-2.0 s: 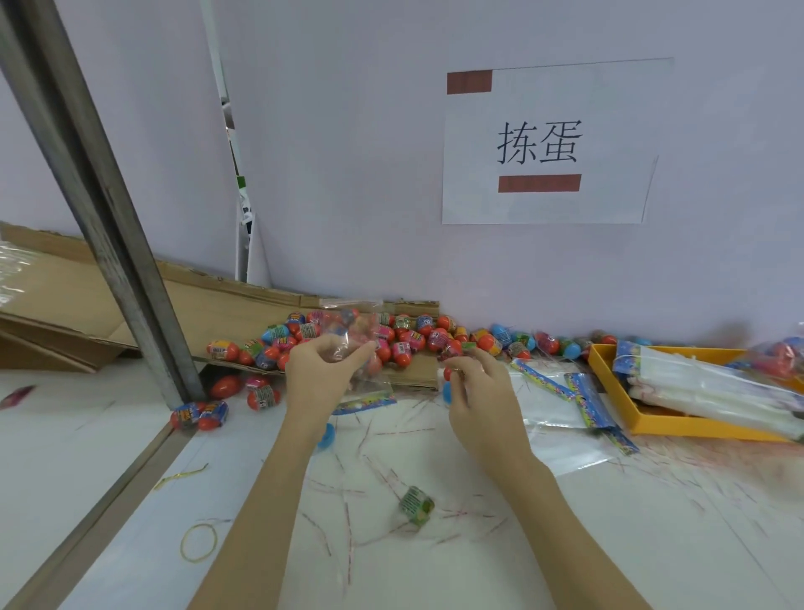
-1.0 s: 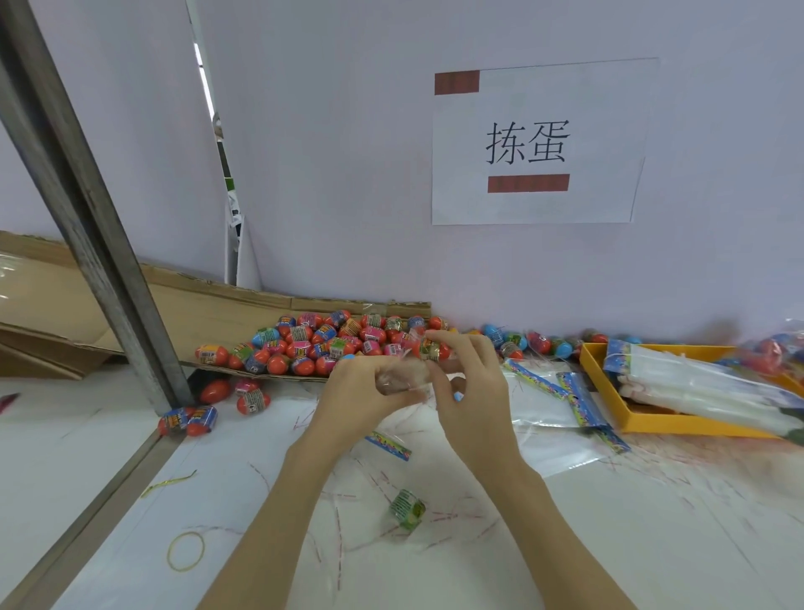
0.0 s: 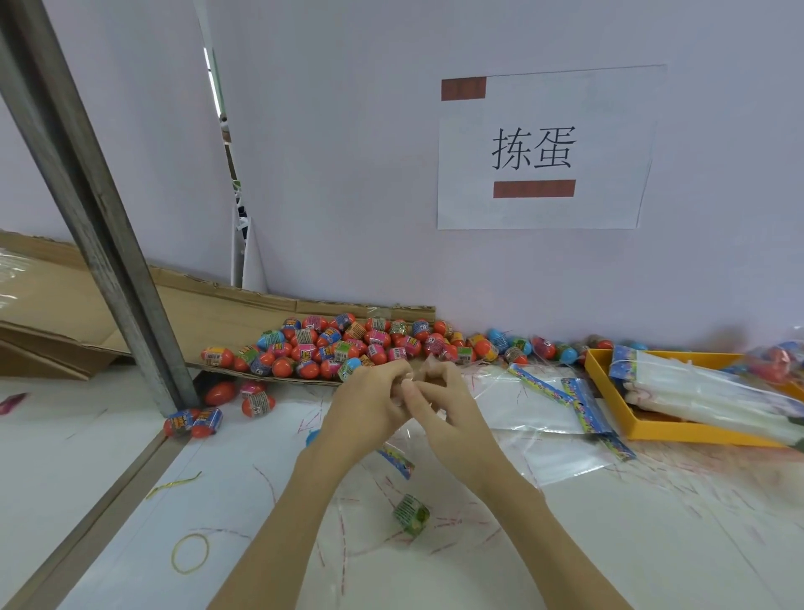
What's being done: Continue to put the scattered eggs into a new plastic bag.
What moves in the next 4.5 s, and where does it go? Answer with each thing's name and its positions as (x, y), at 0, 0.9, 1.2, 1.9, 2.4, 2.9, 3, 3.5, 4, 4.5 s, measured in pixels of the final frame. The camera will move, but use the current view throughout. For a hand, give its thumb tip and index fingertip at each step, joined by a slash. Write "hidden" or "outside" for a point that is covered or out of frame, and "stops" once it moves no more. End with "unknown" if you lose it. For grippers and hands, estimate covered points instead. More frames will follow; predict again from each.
clear plastic bag with blue header: (400, 428) (377, 383) (400, 389) (412, 383) (417, 406) (395, 406) (391, 409) (410, 373) (407, 347) (407, 349)
blue egg with green wrapper: (349, 370) (406, 377) (425, 379) (437, 369) (446, 362) (428, 370) (423, 378) (443, 363) (437, 361) (420, 369)
red egg with green wrapper: hidden hidden hidden (397, 390) (408, 398) hidden hidden hidden (412, 343) (410, 345)
left hand: (417, 389)/(409, 388) (397, 354)/(392, 361) (423, 355)/(423, 360) (428, 399)/(422, 354) (440, 409)/(438, 384) (410, 352)/(411, 368) (411, 357)/(410, 371) (397, 356)/(412, 350) (408, 344)/(417, 338) (400, 349)/(421, 355)
right hand: (406, 385)/(389, 400) (452, 382)/(439, 366) (418, 389)/(419, 365) (480, 338)/(475, 341) (446, 368)/(448, 347) (433, 376)/(426, 359) (428, 379)/(419, 363) (454, 361)/(450, 360) (445, 365)/(452, 348) (432, 374)/(434, 361)

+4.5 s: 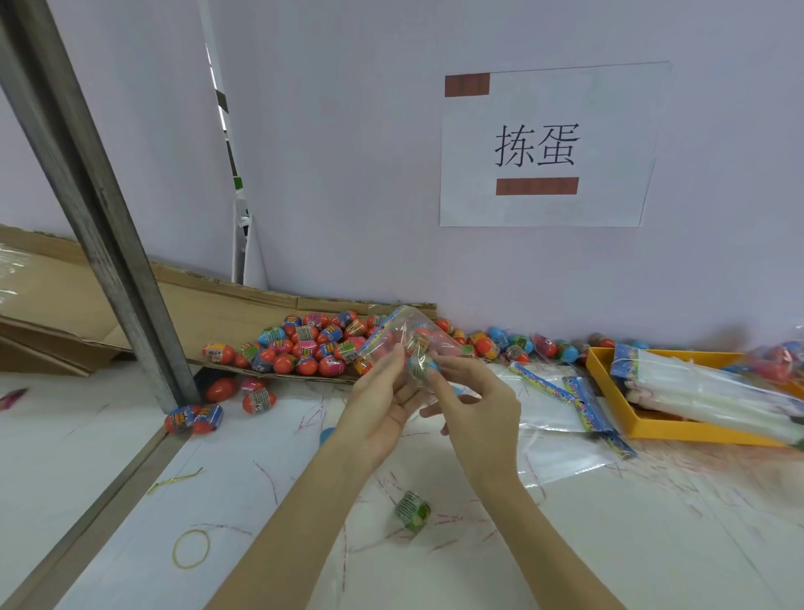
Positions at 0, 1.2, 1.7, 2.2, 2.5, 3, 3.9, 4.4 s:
clear plastic bag with blue header: (408, 346) (404, 362) (416, 349) (422, 374) (395, 355) (392, 360) (409, 363) (416, 372)
blue egg with green wrapper: (422, 366) (387, 379) (408, 368) (426, 392) (382, 373) (379, 383) (401, 380) (412, 397)
red egg with green wrapper: (412, 342) (409, 347) (428, 346) (406, 387) (368, 372) (374, 376) (384, 384) (397, 394)
left hand: (402, 346)/(422, 352) (402, 339)/(419, 348) (400, 330)/(393, 327) (447, 399)/(440, 357) (398, 371)/(385, 356) (398, 384)/(385, 369) (423, 383)/(418, 369) (454, 406)/(426, 361)
right hand: (434, 371)/(436, 358) (407, 389)/(408, 367) (443, 370)/(430, 358) (440, 378)/(419, 371) (463, 368)/(444, 348) (446, 387)/(424, 380) (447, 398)/(433, 369) (474, 343)/(471, 333)

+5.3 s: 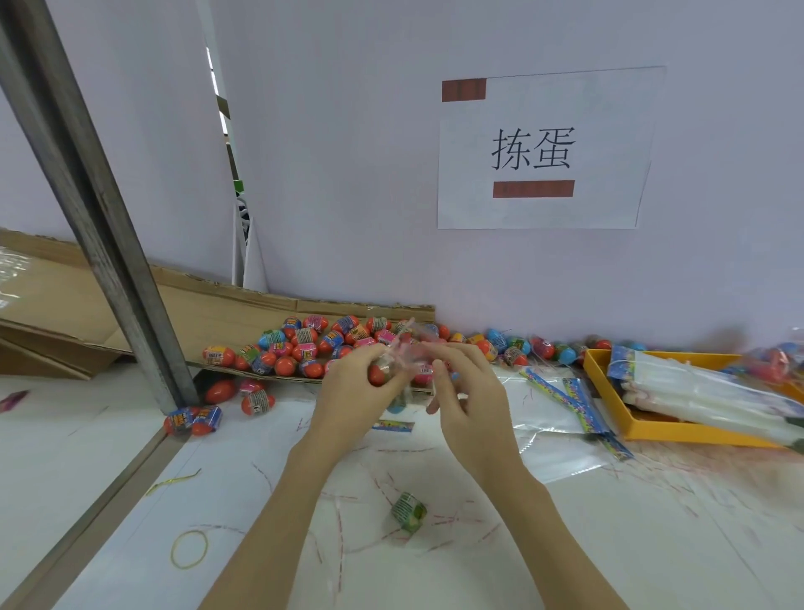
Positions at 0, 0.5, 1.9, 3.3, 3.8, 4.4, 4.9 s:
clear plastic bag with blue header: (400, 377) (379, 383) (409, 390) (407, 407) (405, 384) (409, 363) (423, 344)
blue egg with green wrapper: (397, 402) (374, 414) (404, 418) (413, 422) (396, 404) (395, 378) (410, 360)
left hand: (416, 365)/(403, 367) (388, 375)/(369, 371) (443, 383)/(417, 357) (436, 392)/(429, 349) (411, 357)/(417, 353) (401, 346)/(415, 351) (415, 356)/(429, 351)
right hand: (439, 363)/(421, 347) (452, 371)/(439, 367) (466, 357)/(456, 357) (433, 381)/(426, 369) (436, 367)/(433, 362) (437, 360)/(445, 355) (450, 356)/(458, 356)

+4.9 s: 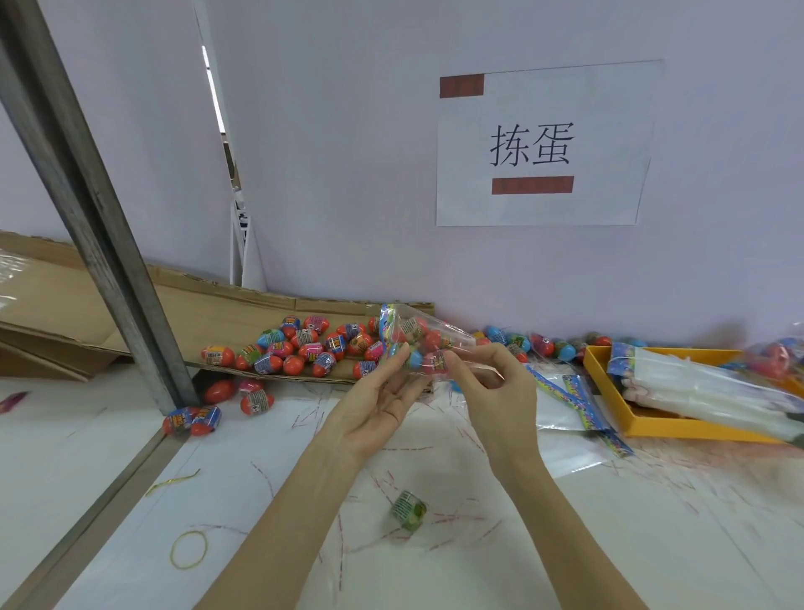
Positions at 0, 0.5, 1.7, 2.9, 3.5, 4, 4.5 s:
clear plastic bag with blue header: (422, 342) (417, 373) (423, 405) (426, 415) (428, 421) (422, 421) (422, 431)
blue egg with green wrapper: (410, 358) (413, 389) (433, 421) (440, 436) (438, 441) (432, 440) (428, 448)
red egg with green wrapper: hidden hidden (409, 412) (411, 429) (409, 434) (403, 430) (403, 441)
red egg with pink wrapper: (433, 363) (437, 378) (444, 392) (448, 401) hidden hidden hidden
left hand: (414, 354)/(428, 349) (381, 327)/(373, 331) (428, 358)/(431, 346) (425, 363)/(432, 354) (427, 369)/(434, 364) (423, 362)/(430, 358) (428, 372)/(434, 365)
right hand: (450, 354)/(457, 354) (448, 364)/(449, 360) (446, 367)/(439, 368) (446, 365)/(445, 358) (440, 376)/(441, 368) (432, 371)/(435, 361) (434, 375)/(439, 374)

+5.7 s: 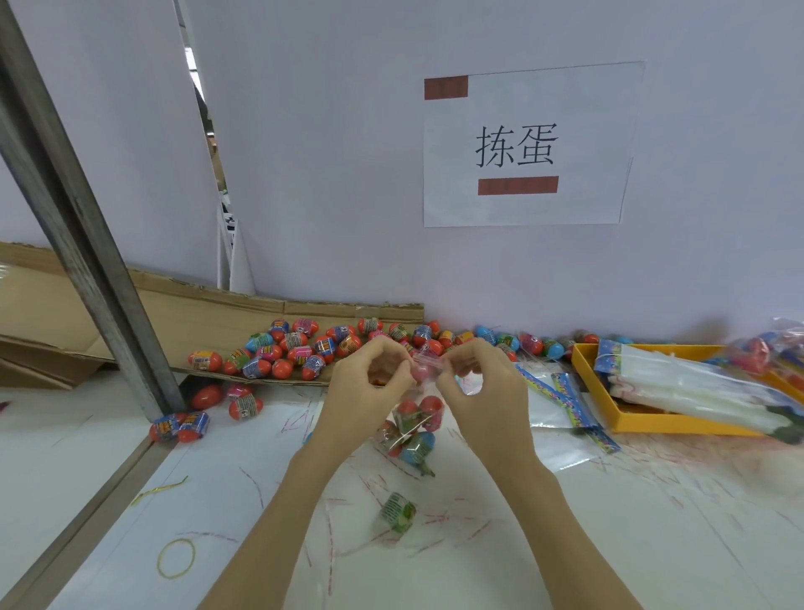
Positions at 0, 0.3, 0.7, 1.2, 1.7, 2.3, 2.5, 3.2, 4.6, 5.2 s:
clear plastic bag with blue header: (413, 420) (412, 413) (409, 423) (401, 423) (405, 419) (410, 427) (409, 428) (407, 442) (374, 391) (403, 395)
blue egg with green wrapper: (418, 447) (417, 438) (413, 454) (405, 450) (408, 450) (416, 454) (414, 457) (401, 467) (385, 418) (422, 421)
red egg with green wrapper: (391, 439) (392, 427) (387, 436) (380, 433) (382, 432) (390, 438) (389, 438) (382, 455) (353, 418) (390, 422)
red egg with pink wrapper: (431, 413) (432, 412) (429, 424) (421, 418) (425, 420) (430, 424) (430, 427) (426, 437) (389, 379) (421, 382)
left hand: (403, 367)/(412, 365) (405, 362)/(413, 360) (412, 356)/(419, 364) (412, 364)/(413, 360) (413, 368)/(414, 361) (414, 363)/(427, 362) (410, 365)/(425, 367) (419, 384)/(428, 386) (356, 345)/(362, 347) (371, 347)/(395, 354)
right hand: (442, 371)/(444, 367) (426, 365)/(426, 351) (434, 359)/(428, 372) (424, 370)/(422, 356) (437, 365)/(431, 353) (428, 369)/(425, 359) (422, 374)/(426, 363) (430, 381)/(428, 383) (524, 373)/(537, 380) (435, 372)/(430, 365)

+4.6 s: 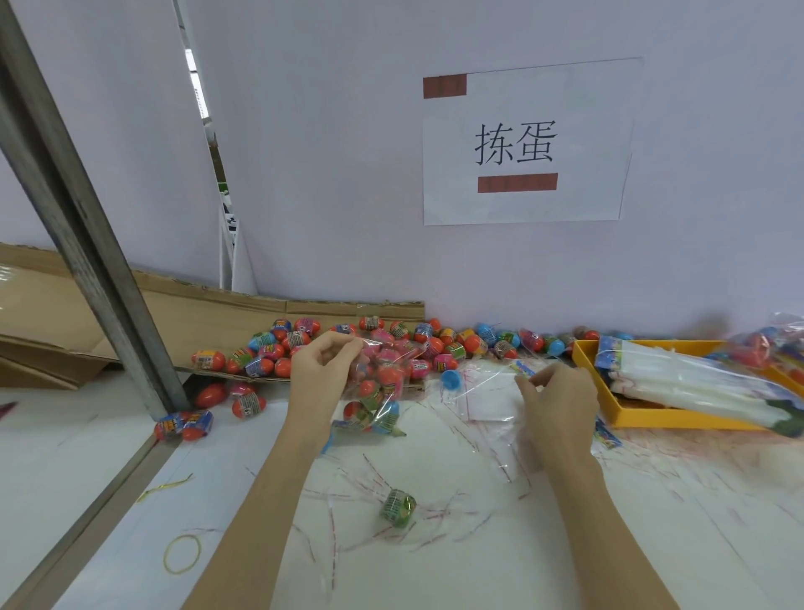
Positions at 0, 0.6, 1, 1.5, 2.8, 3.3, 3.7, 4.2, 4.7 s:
clear plastic bag with blue header: (376, 389) (404, 391) (420, 392) (420, 398) (420, 404) (420, 405) (411, 382) (408, 383) (429, 383)
blue egg with green wrapper: (387, 415) (423, 418) (439, 416) (438, 419) (437, 422) (435, 422) (428, 378) (420, 380) (439, 374)
red egg with green wrapper: (356, 415) (392, 419) (407, 420) (409, 423) (406, 425) (405, 431) (416, 407) (404, 408) (439, 402)
red egg with pink wrapper: (391, 376) (422, 379) (435, 383) (434, 382) (433, 390) (429, 395) (401, 364) (395, 364) (409, 373)
left hand: (357, 343)/(363, 344) (373, 345)/(397, 351) (393, 369)/(395, 360) (389, 368)/(394, 358) (397, 370)/(393, 359) (408, 371)/(409, 347) (385, 343)/(388, 341) (383, 343)/(385, 340) (397, 345)/(405, 356)
right hand: (525, 370)/(538, 376) (436, 369)/(431, 362) (449, 362)/(446, 356) (457, 363)/(456, 354) (451, 371)/(450, 360) (441, 369)/(444, 352) (441, 364)/(437, 360) (439, 363)/(434, 365) (459, 347)/(455, 351)

